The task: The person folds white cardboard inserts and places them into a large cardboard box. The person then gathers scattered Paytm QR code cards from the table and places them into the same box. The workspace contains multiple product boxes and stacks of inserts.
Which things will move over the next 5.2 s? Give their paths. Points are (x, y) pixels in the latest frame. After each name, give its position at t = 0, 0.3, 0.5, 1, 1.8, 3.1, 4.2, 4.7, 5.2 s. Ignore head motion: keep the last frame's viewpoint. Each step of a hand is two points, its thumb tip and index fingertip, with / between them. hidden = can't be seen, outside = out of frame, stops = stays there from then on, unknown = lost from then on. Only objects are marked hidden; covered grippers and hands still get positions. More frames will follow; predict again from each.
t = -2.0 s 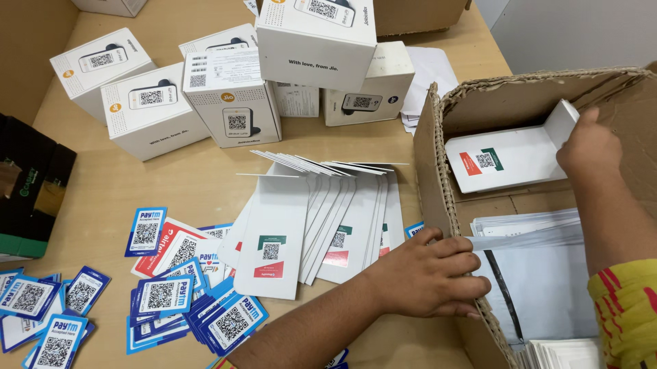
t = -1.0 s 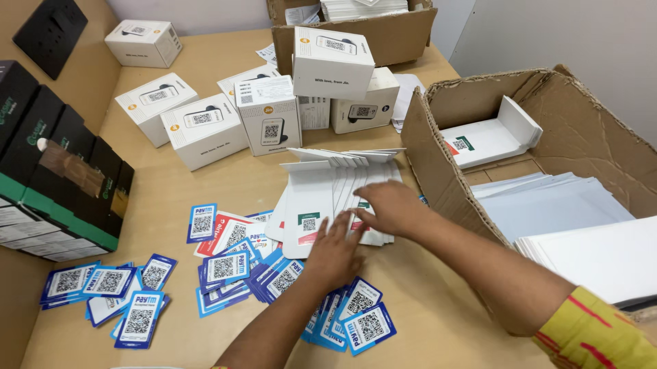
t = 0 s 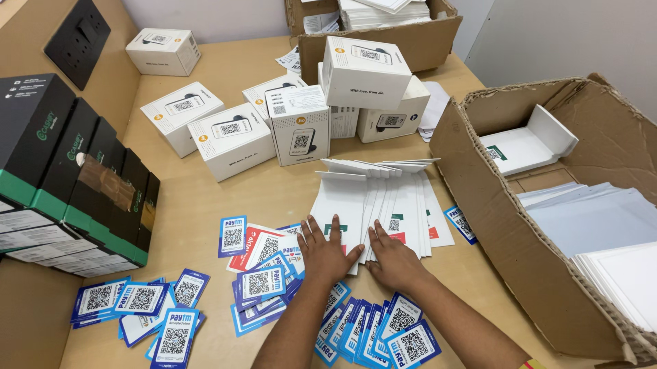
white folded QR insert bunch: (339, 210) (344, 212) (339, 211) (307, 218) (366, 267) (364, 236) (367, 232) (366, 236) (362, 237)
left hand: (363, 247)/(333, 214) (346, 261)/(324, 215) (346, 257)/(316, 212) (299, 230)/(269, 200) (335, 234)/(311, 210) (331, 237)/(325, 216) (325, 235)/(350, 211) (330, 240)/(347, 213) (317, 246)/(316, 227)
right hand: (368, 266)/(372, 228) (363, 270)/(372, 228) (366, 273)/(368, 229) (363, 272)/(366, 232) (404, 233)/(407, 234) (414, 219)/(408, 214) (385, 255)/(407, 195) (380, 266)/(403, 202) (383, 267)/(405, 205)

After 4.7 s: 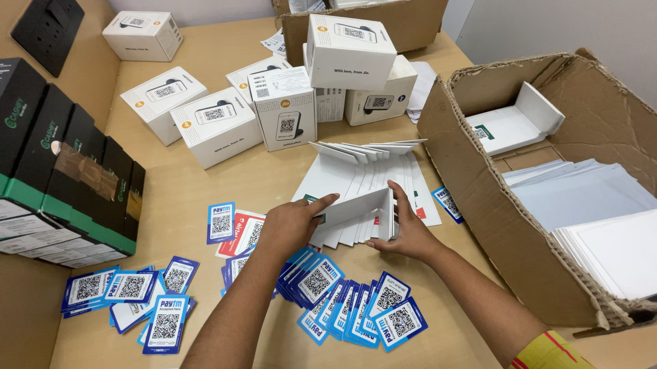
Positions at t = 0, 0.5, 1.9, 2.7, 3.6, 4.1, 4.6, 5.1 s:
white folded QR insert bunch: (354, 215) (349, 216) (507, 129) (489, 130) (495, 128) (493, 124) (491, 121) (498, 117)
left hand: (318, 221)/(335, 193) (305, 227)/(304, 209) (505, 205)/(507, 168) (499, 210)/(497, 181) (498, 208)/(491, 179) (498, 207)/(490, 182) stops
right hand: (369, 245)/(391, 182) (372, 246)/(393, 184) (564, 110)/(567, 96) (537, 111)/(538, 95) (525, 103)/(525, 108) (494, 126)/(490, 124) (506, 125)/(499, 128) (451, 132)/(445, 120)

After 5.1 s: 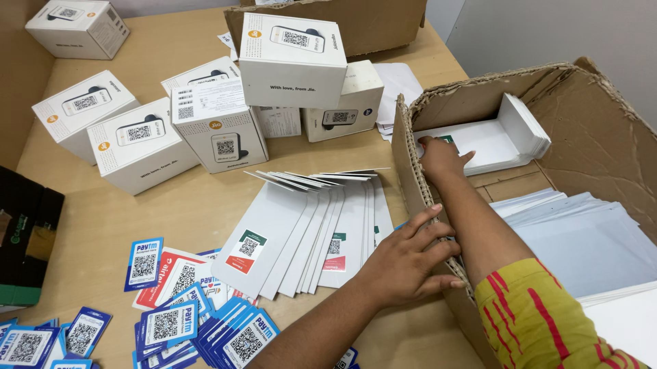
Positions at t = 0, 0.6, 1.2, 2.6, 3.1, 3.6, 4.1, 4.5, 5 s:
white folded QR insert bunch: (485, 140) (486, 138) (484, 164) stops
white folded QR insert bunch: (259, 234) (259, 234) (259, 234) (317, 251) (321, 250) (283, 241) (289, 270) (279, 263) (258, 235)
left hand: (462, 287)/(454, 251) (463, 282)/(456, 248) (323, 267)/(317, 222) (320, 325)/(298, 261) (318, 307)/(298, 260) (253, 263)/(243, 240) (256, 280)/(245, 269) (237, 281)/(235, 261) (200, 226)/(201, 218)
right hand: (428, 156)/(423, 140) (428, 152)/(433, 138) (319, 218)/(321, 198) (329, 254)/(353, 240) (323, 267)/(324, 263) (393, 232)/(384, 211) (299, 267)/(302, 245) (329, 258)/(314, 239) (337, 224)/(336, 182)

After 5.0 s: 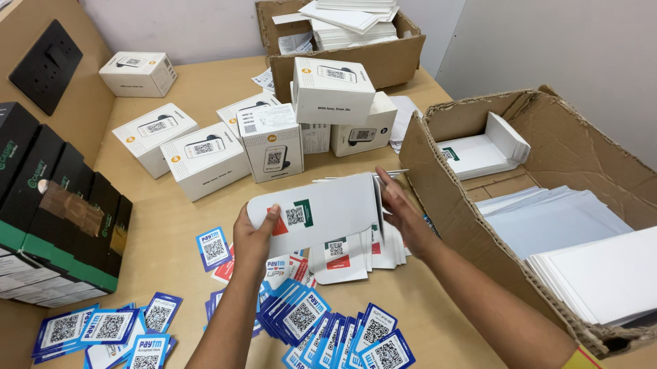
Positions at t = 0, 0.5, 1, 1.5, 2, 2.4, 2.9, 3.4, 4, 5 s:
white folded QR insert bunch: (320, 212) (420, 162) (476, 141) (467, 155) (465, 156) (465, 154) (482, 151) stops
white folded QR insert bunch: hidden hidden (333, 233) (333, 233) (333, 233) (333, 233) (333, 233) (333, 233) (340, 232) (344, 224)
left hand: (276, 206)/(272, 204) (365, 161)/(367, 158) (442, 194)/(413, 161) (482, 224)/(481, 211) (481, 226)/(479, 216) (483, 224)/(483, 213) (416, 249)/(421, 208) (330, 274)/(309, 242) (362, 285)/(336, 246) (357, 256)/(338, 239)
right hand: (389, 190)/(378, 170) (478, 133)/(481, 119) (524, 120)/(528, 111) (508, 138)/(512, 131) (506, 142)/(507, 124) (480, 129)/(498, 105) (384, 169)/(384, 161) (363, 269)/(365, 243) (353, 272)/(367, 241) (332, 259)/(363, 227)

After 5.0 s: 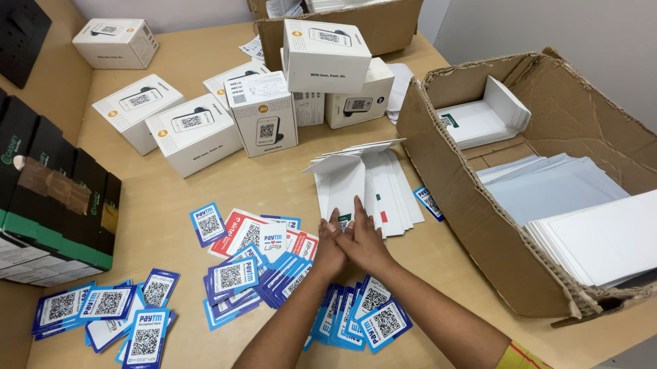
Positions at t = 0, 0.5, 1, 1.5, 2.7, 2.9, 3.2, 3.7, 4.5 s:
white folded QR insert bunch: (340, 195) (326, 213) (296, 218) (298, 219) (328, 226) (326, 225) (324, 225) (312, 211) (352, 198)
left hand: (354, 226)/(334, 211) (329, 217)/(303, 218) (281, 221)/(278, 224) (286, 219)/(277, 225) (309, 194)/(314, 174) (302, 188)/(309, 174) (304, 183)/(306, 179) (325, 175)/(329, 165) (318, 209)/(331, 187)
right hand: (330, 230)/(359, 197) (348, 228)/(362, 201) (337, 252)/(341, 217) (345, 235)/(347, 204) (327, 251)/(328, 221) (326, 252)/(330, 219) (324, 257)/(335, 217) (343, 183)/(345, 154) (368, 219)/(376, 171)

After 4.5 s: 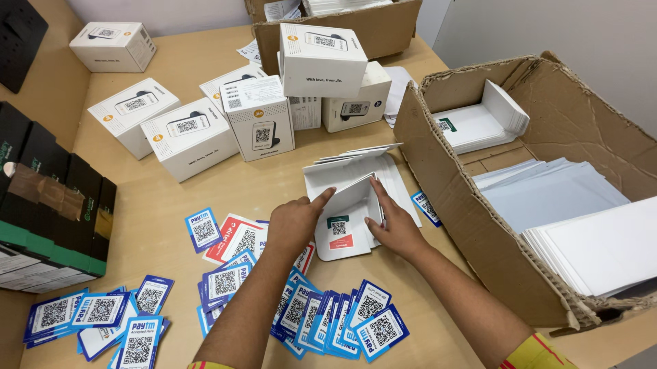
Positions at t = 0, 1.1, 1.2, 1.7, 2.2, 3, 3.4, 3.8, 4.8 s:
white folded QR insert bunch: (351, 203) (458, 113) (473, 110) (460, 123) (455, 132) (482, 122) stops
white folded QR insert bunch: hidden hidden (335, 202) (335, 202) (335, 202) (335, 202) (335, 202) (325, 217) (305, 230)
left hand: (317, 214)/(330, 191) (433, 174)/(429, 126) (451, 177)/(447, 136) (461, 214)/(469, 187) (458, 214)/(465, 189) (403, 232)/(398, 185) (343, 243)/(319, 208) (325, 220)/(306, 214) (294, 234)/(279, 215)
right hand: (368, 224)/(376, 175) (509, 89)/(511, 71) (530, 83)/(535, 66) (497, 100)/(501, 90) (496, 106)/(490, 89) (410, 98)/(412, 98) (363, 249)/(364, 220) (354, 254)/(360, 223) (337, 177)/(336, 173)

